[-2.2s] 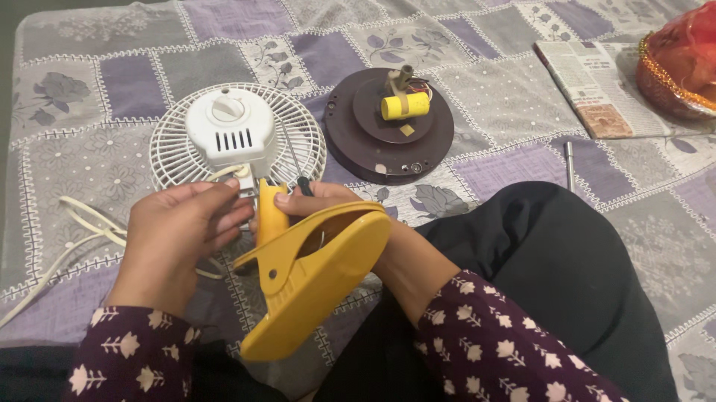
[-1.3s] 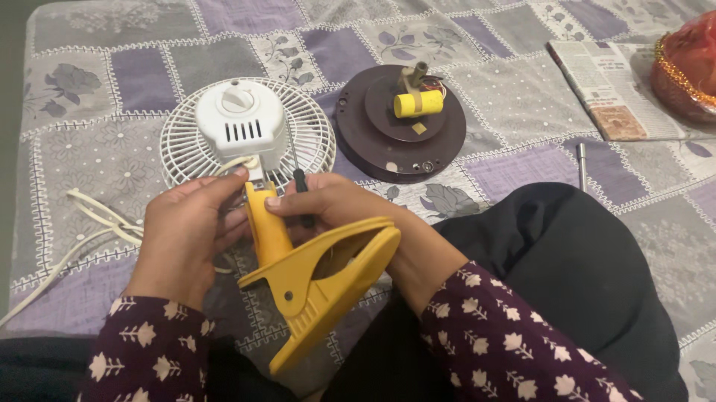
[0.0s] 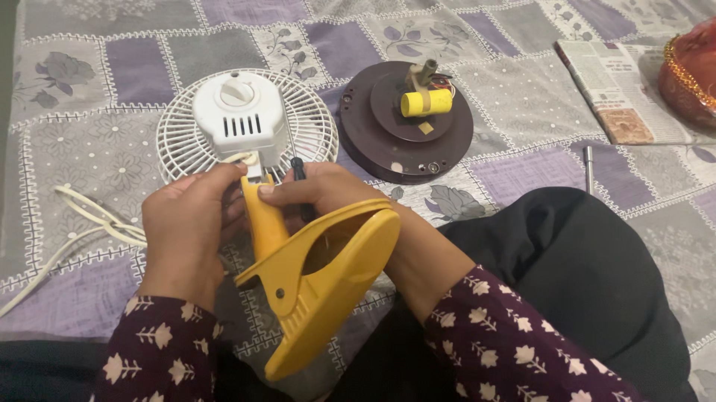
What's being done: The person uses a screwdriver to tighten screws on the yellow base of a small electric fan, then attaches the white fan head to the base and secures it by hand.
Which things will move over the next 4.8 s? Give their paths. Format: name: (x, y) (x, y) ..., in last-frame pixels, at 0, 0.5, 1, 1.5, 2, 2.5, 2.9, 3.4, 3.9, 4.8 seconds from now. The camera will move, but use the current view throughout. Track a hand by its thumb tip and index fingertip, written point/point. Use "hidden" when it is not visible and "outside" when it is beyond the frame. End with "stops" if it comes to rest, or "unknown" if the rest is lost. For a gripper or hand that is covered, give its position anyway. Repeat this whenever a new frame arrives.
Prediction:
white fan head with grille and cord: (246, 125) (244, 120) (240, 119) (248, 118) (248, 115) (244, 111) (247, 121) (257, 138) (226, 143) (244, 137)
yellow clamp fan base: (311, 274) (309, 270) (290, 266) (256, 293) (231, 297) (256, 285) (279, 302) (281, 360) (272, 363) (256, 346)
black-handled screwdriver: (296, 164) (297, 158) (307, 149) (295, 160) (290, 166) (303, 171) (340, 182) (348, 231) (325, 243) (388, 218)
left hand: (234, 168)/(239, 174) (239, 164)/(240, 175) (237, 158)/(238, 176) (223, 167)/(239, 176) (222, 172)/(230, 195) (277, 129)/(201, 74) (265, 118)/(206, 98) (238, 181)/(222, 166) (259, 227)/(237, 195) (276, 224)/(233, 174)
right hand: (264, 186)/(281, 194) (262, 187)/(283, 193) (250, 196)/(297, 186) (234, 209)/(274, 199) (230, 210)/(256, 206) (253, 215)/(280, 201) (285, 227)/(296, 222) (285, 258)/(314, 260) (271, 258)/(288, 274) (355, 243)/(406, 221)

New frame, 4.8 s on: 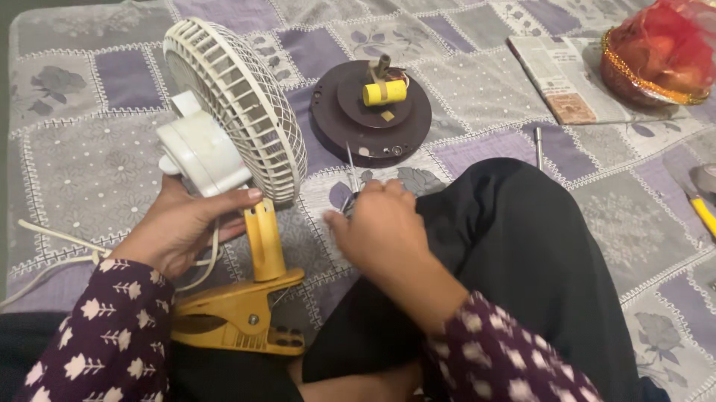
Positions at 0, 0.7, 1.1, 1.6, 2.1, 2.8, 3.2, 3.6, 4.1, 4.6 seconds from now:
white fan head with grille and cord: (224, 125) (217, 125) (213, 121) (209, 119) (210, 116) (204, 117) (208, 119) (214, 116) (207, 113) (209, 112)
yellow clamp fan base: (241, 309) (243, 318) (267, 302) (269, 297) (275, 286) (270, 290) (270, 286) (267, 287) (268, 285) (257, 280)
left hand: (254, 198)/(217, 162) (235, 195)/(204, 170) (235, 192)/(205, 173) (233, 187)/(220, 168) (233, 187)/(216, 168) (230, 182)/(221, 168) (230, 184)/(214, 169) (233, 181)/(212, 167) (224, 174)/(231, 168) (225, 159)/(238, 160)
right hand: (327, 215)/(372, 197) (256, 266)/(268, 253) (270, 248)/(268, 237) (274, 232)/(265, 236) (282, 227)/(271, 238) (279, 225)/(266, 233) (278, 225)/(268, 240) (277, 224)/(265, 240) (270, 225)/(263, 234) (267, 215)/(257, 223)

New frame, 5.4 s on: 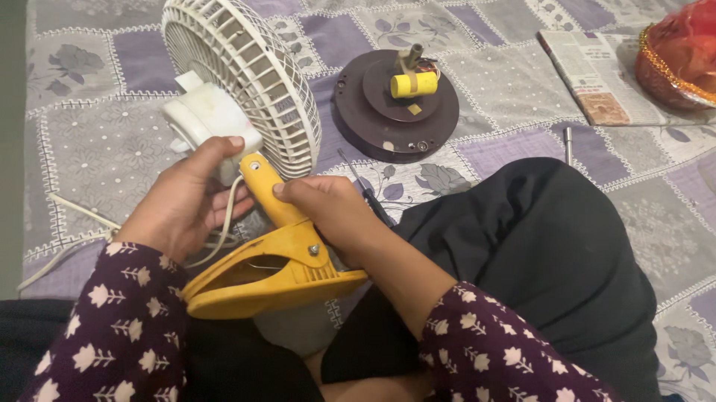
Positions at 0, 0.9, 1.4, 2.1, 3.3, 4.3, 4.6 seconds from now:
yellow clamp fan base: (280, 259) (272, 277) (275, 275) (286, 270) (279, 270) (288, 272) (285, 274)
left hand: (237, 145)/(245, 151) (227, 134)/(244, 145) (224, 123)/(228, 114) (236, 135)/(218, 121) (249, 127)/(246, 113) (248, 134)/(217, 122) (252, 129)/(240, 116)
right hand: (280, 190)/(269, 208) (270, 220)/(280, 203) (272, 219)/(277, 205) (284, 207)/(276, 221) (275, 204)/(269, 222) (282, 204)/(275, 225) (282, 206)/(275, 228)

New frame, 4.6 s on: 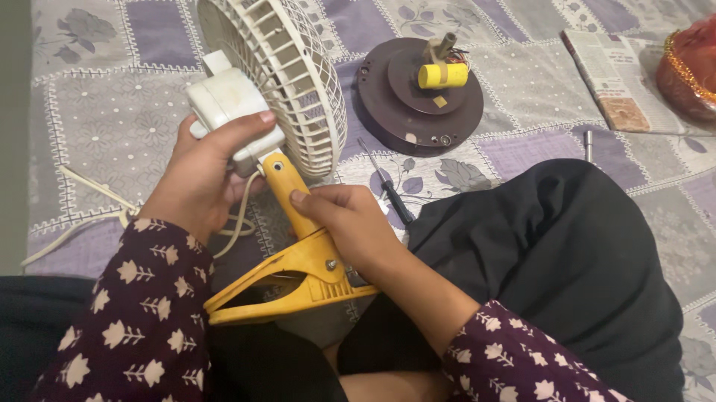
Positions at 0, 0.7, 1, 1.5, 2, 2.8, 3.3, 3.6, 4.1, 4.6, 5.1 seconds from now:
white fan head with grille and cord: (260, 86) (264, 90) (295, 89) (296, 103) (296, 85) (282, 94) (274, 94) (286, 99) (288, 94) stops
yellow clamp fan base: (298, 268) (303, 276) (303, 260) (276, 260) (275, 250) (281, 268) (290, 276) (295, 277) stops
white-knobbed thumb screw: (385, 212) (385, 212) (385, 212) (385, 212) (385, 212) (351, 199) (334, 200) (319, 188) (304, 173) (282, 178) (283, 180)
left hand: (273, 114)/(257, 98) (276, 169)/(218, 115) (296, 166)/(226, 101) (368, 204)/(368, 132) (406, 243)/(424, 184) (267, 167)/(224, 116) (261, 186)/(224, 119) (265, 182)/(233, 124) (265, 182)/(231, 126) (271, 183)/(244, 138) (275, 184)/(250, 143)
right hand: (298, 198)/(288, 219) (294, 204)/(292, 221) (345, 209)/(369, 204) (376, 222)/(394, 198) (388, 201)/(401, 175) (351, 192)/(339, 196) (321, 209)/(323, 202) (302, 195)/(320, 180) (300, 181)/(306, 163) (286, 184)/(298, 181) (284, 184)/(310, 184)

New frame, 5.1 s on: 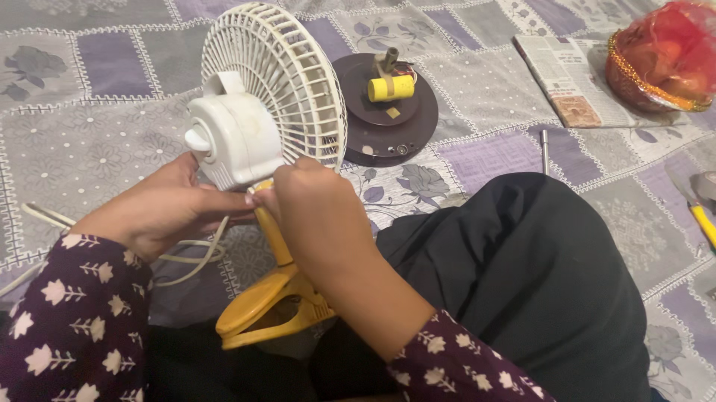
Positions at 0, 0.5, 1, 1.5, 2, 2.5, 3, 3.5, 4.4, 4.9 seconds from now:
white fan head with grille and cord: (263, 108) (258, 109) (263, 109) (273, 110) (276, 108) (277, 103) (284, 104) stops
yellow clamp fan base: (280, 287) (273, 290) (277, 290) (290, 283) (292, 279) (293, 277) (298, 272) stops
white-knobbed thumb screw: (252, 194) (250, 191) (258, 187) (279, 190) (282, 185) (281, 184) (289, 178) stops
left hand: (250, 198)/(225, 159) (243, 196)/(235, 160) (252, 193)/(232, 159) (268, 188)/(264, 170) (269, 185)/(264, 176) (270, 182)/(265, 177) (279, 181)/(273, 175) (281, 178)/(277, 173) (282, 178)/(279, 182) (283, 178)/(280, 187)
right hand: (258, 198)/(285, 196) (259, 196)/(277, 195) (264, 190)/(279, 191) (273, 191)/(296, 194) (283, 192)/(297, 184) (296, 205)/(303, 168) (281, 189)/(310, 171) (281, 176)/(313, 198) (304, 189)/(309, 170) (304, 192)/(307, 166)

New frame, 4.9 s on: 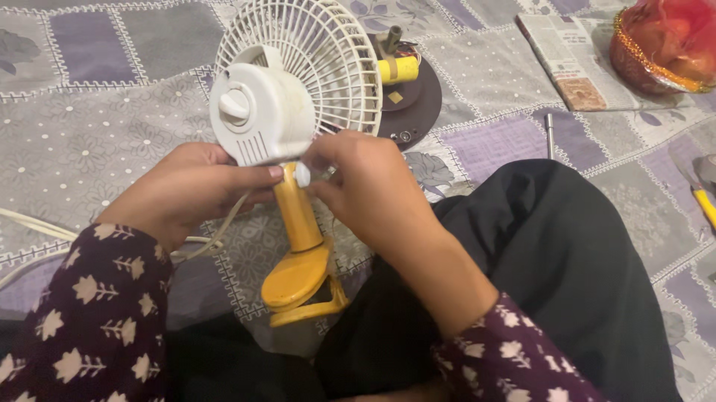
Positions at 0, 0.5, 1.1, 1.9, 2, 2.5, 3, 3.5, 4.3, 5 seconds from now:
white fan head with grille and cord: (286, 89) (288, 88) (289, 87) (290, 88) (290, 90) (286, 89) (285, 87) (289, 90) (291, 88) (303, 96)
left hand: (281, 172)/(277, 181) (280, 172)/(277, 184) (282, 170)/(280, 180) (277, 173)/(275, 195) (277, 169)/(277, 191) (270, 172)/(274, 195) (270, 169)/(273, 188) (272, 170)/(275, 189) (275, 172)/(278, 190) (283, 175)/(283, 195)
right hand: (306, 187)/(308, 159) (298, 171)/(318, 164) (295, 164)/(320, 187) (299, 177)/(306, 167) (292, 165)/(306, 173) (303, 185)/(313, 169) (285, 169)/(312, 170) (292, 163)/(309, 175) (294, 175)/(308, 169) (316, 194)/(326, 185)

